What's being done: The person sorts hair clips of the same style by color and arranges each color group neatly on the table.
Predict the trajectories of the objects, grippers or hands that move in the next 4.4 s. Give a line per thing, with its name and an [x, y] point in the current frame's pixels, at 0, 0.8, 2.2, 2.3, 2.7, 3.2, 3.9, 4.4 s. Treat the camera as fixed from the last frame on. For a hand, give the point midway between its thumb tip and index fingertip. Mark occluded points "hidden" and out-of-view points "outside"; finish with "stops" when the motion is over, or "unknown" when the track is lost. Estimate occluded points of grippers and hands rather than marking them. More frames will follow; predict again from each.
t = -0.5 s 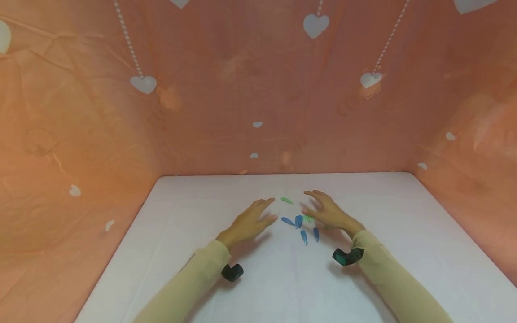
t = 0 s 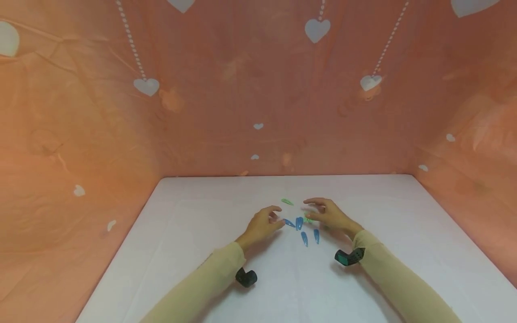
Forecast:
blue snap hair clip: [289, 223] [289, 223] [286, 221] [285, 221] [283, 221] [269, 218] [255, 218] [243, 215]
left hand: [280, 217] [286, 222] [285, 222] [285, 222] [282, 222] [266, 221] [252, 222] [240, 217]
right hand: [302, 209] [298, 219] stops

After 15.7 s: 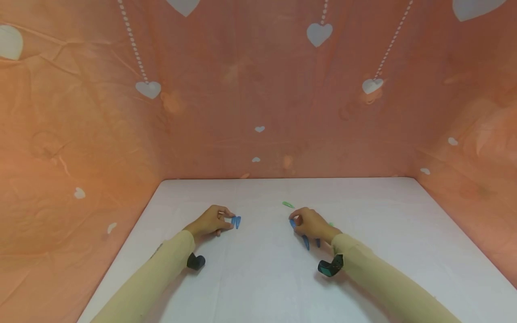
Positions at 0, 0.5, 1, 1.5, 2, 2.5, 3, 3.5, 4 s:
blue snap hair clip: [292, 223] [291, 224] [282, 222] [267, 223] [253, 220] [245, 220] stops
right hand: [290, 225] [288, 225] [279, 223] [264, 223] [250, 219] [241, 220] stops

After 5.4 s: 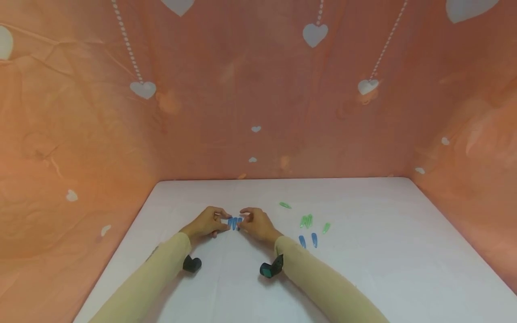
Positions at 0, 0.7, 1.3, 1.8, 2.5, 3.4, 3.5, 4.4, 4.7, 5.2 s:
blue snap hair clip: [302, 241] [302, 241] [302, 241] [302, 241] [300, 240] [281, 226] [278, 225] [255, 221] [250, 221] [247, 221]
right hand: [236, 218] [255, 214] [279, 223] [294, 234] [298, 239] [278, 225] [276, 224] [253, 222] [248, 222] [244, 221]

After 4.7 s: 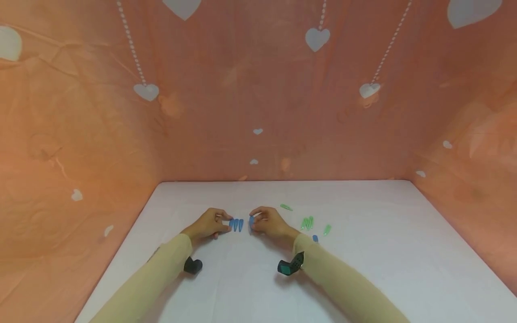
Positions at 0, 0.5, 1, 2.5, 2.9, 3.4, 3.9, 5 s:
right hand: [248, 223] [245, 222] [243, 221] [242, 224] [243, 224] [245, 219] [255, 220] [298, 225]

